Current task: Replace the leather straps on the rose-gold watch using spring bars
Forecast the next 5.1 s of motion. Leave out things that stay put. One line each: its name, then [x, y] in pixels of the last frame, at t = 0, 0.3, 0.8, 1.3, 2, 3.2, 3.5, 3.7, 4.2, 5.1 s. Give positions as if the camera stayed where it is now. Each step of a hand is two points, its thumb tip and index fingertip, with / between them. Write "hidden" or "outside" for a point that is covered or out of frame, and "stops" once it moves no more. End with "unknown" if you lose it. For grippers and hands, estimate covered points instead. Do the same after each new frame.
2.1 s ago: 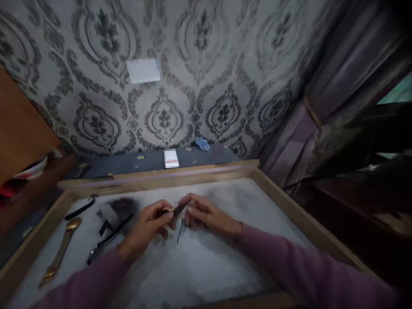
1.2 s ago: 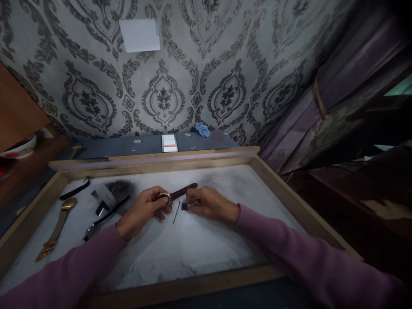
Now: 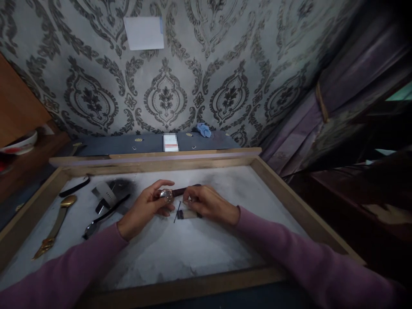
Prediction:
long brown leather strap: [183, 191] [179, 198] [185, 192] [176, 188] [175, 183] [182, 187] [178, 194] [178, 194] [178, 194] [186, 187]
short brown leather strap with buckle: [189, 214] [189, 214] [186, 215] [195, 211] [185, 207] [184, 212] [183, 213] [183, 213] [183, 213] [202, 210]
thin silver spring bar tool: [189, 201] [190, 204] [191, 210] [190, 203] [187, 189] [188, 194] hidden hidden hidden [200, 197]
left hand: [175, 196]/[175, 187] [179, 199]/[178, 207] [175, 194]/[171, 201] [175, 191]/[172, 196] [173, 190]/[169, 197] [176, 194]/[174, 200] [176, 196]/[173, 204] [177, 195]/[174, 204] [176, 195]/[175, 203] [175, 198]/[172, 199]
right hand: [188, 202]/[186, 204] [181, 202]/[183, 207] [189, 215]/[188, 212] [181, 199]/[177, 192] [178, 197]/[176, 193] [178, 201]/[176, 202] [175, 204]/[176, 205] [175, 203]/[176, 205] [175, 203]/[178, 205] [189, 207]/[195, 207]

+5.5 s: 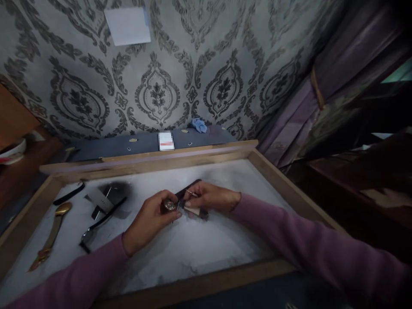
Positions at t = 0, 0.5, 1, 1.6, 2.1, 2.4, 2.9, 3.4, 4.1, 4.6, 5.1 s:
rose-gold watch case: [169, 204] [170, 205] [168, 204] [168, 198] [166, 189] [167, 188] [167, 186] [166, 187] [176, 195] [162, 198] [163, 203]
long brown leather strap: [187, 188] [188, 188] [186, 189] [183, 189] [186, 192] [183, 200] [176, 208] [160, 220] [177, 231] [188, 220] [192, 218]
thin silver spring bar tool: [192, 194] [191, 196] [194, 193] [194, 195] [194, 196] [190, 212] [185, 222] [175, 202] [186, 188] [187, 199] [190, 196]
left hand: [181, 214]/[178, 205] [180, 212]/[179, 204] [174, 202]/[175, 201] [174, 199]/[172, 188] [172, 193]/[167, 191] [168, 185]/[167, 175] [176, 194]/[175, 188] [175, 194]/[174, 194] [178, 199]/[179, 202] [173, 199]/[168, 196] [175, 204]/[171, 204]
right hand: [183, 205]/[186, 208] [183, 209]/[184, 211] [187, 206]/[191, 206] [186, 196]/[181, 187] [192, 194]/[191, 197] [187, 202]/[183, 205] [176, 218]/[171, 204] [172, 206]/[181, 211] [177, 193]/[186, 200] [173, 211]/[178, 211] [180, 197]/[178, 201]

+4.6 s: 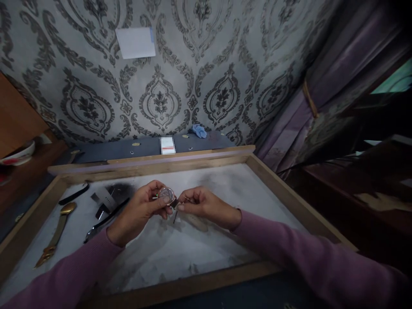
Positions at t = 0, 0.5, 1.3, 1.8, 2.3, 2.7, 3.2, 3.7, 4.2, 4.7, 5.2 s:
rose-gold watch case: [165, 197] [166, 201] [167, 201] [167, 201] [167, 205] [170, 209] [167, 209] [168, 210] [167, 205] [165, 187] [163, 184]
long brown leather strap: [190, 218] [193, 216] [198, 217] [188, 210] [188, 210] [192, 215] [190, 219] [191, 224] [186, 208] [176, 203] [175, 201]
thin silver spring bar tool: [189, 198] [191, 195] [195, 190] [198, 198] [191, 192] [185, 193] [181, 190] [180, 199] [183, 194] [177, 194] [182, 192]
left hand: [175, 197]/[170, 195] [177, 202]/[173, 203] [176, 202]/[172, 204] [177, 201]/[171, 204] [178, 203]/[175, 203] [180, 206]/[182, 209] [178, 200]/[177, 210] [179, 205]/[180, 208] [172, 198]/[175, 199] [172, 190]/[170, 190] [175, 191]/[175, 186]
right hand: [175, 208]/[180, 210] [182, 196]/[180, 200] [192, 187]/[191, 194] [191, 184]/[190, 187] [189, 179]/[186, 180] [187, 180]/[184, 180] [187, 184]/[188, 186] [183, 201]/[186, 208] [180, 196]/[187, 202] [178, 195]/[181, 203] [179, 193]/[182, 199]

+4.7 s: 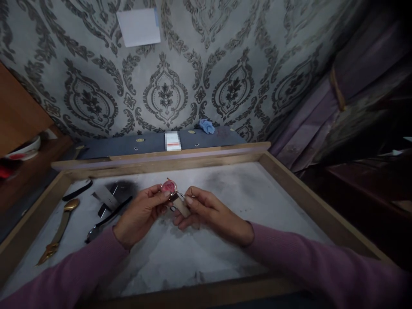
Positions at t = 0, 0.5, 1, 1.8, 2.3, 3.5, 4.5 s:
rose-gold watch case: [169, 188] [167, 185] [176, 203] [181, 197] [181, 196] [182, 202] [171, 198]
long brown leather strap: [181, 206] [179, 204] [174, 203] [167, 203] [169, 202] [166, 203] [197, 219]
thin silver spring bar tool: [182, 196] [188, 194] [185, 192] [185, 196] hidden [187, 200] [184, 186]
left hand: [176, 191]/[175, 191] [179, 192]/[180, 186] [180, 208]/[179, 215] [181, 206]/[179, 215] [183, 200]/[180, 209] [181, 205]/[183, 213] [181, 211]/[177, 198]
right hand: [183, 198]/[186, 206] [184, 195]/[187, 201] [189, 195]/[189, 205] [184, 196]/[183, 201] [183, 193]/[182, 199] [189, 201]/[193, 210] [188, 192]/[190, 197]

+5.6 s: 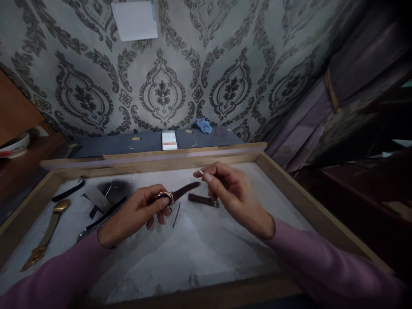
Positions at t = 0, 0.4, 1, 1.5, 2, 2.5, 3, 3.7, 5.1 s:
rose-gold watch case: [165, 199] [170, 201] [171, 204] [172, 204] [170, 202] [170, 202] [170, 203] [172, 203] [169, 205]
long brown leather strap: [186, 189] [177, 188] [183, 203] [185, 206] [185, 204] [185, 204] [185, 205] [186, 205] [182, 208]
thin silver spring bar tool: [202, 173] [181, 198] [181, 199] [185, 196] [186, 200] [186, 201] [187, 202] [185, 200] [185, 204]
left hand: [174, 199]/[170, 208] [176, 202]/[174, 213] [178, 202]/[175, 215] [178, 202]/[175, 214] [175, 200]/[172, 213] [174, 201]/[174, 212] [175, 202]/[174, 213] [177, 200]/[174, 213] [177, 206]/[174, 217]
right hand: [203, 174]/[202, 183] [184, 200]/[179, 204] [184, 200]/[185, 206] [188, 196]/[191, 206] [191, 200]/[190, 209] [191, 201]/[190, 208] [192, 202]/[186, 207] [191, 203]/[200, 215] [188, 205]/[180, 195]

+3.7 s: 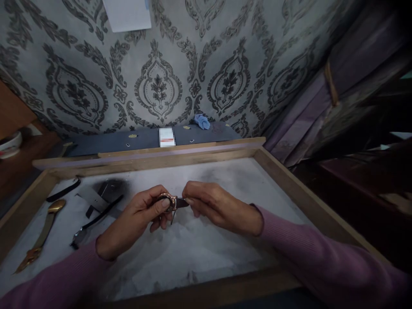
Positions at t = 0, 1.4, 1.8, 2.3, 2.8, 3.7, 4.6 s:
rose-gold watch case: [168, 201] [166, 203] [166, 206] [167, 205] [166, 210] [167, 216] [168, 214]
long brown leather strap: [182, 203] [179, 205] [180, 209] [179, 208] [179, 213] stops
left hand: [173, 198]/[171, 211] [173, 204]/[171, 214] [174, 206]/[171, 218] [173, 206]/[172, 216] [174, 215]/[173, 221] [177, 217]/[174, 223] [178, 217]/[174, 223]
right hand: [188, 200]/[197, 213] [185, 202]/[177, 192] [185, 207]/[176, 209] [183, 208]/[177, 212] [185, 214]/[184, 219] [186, 217]/[185, 223] [185, 214]/[188, 221]

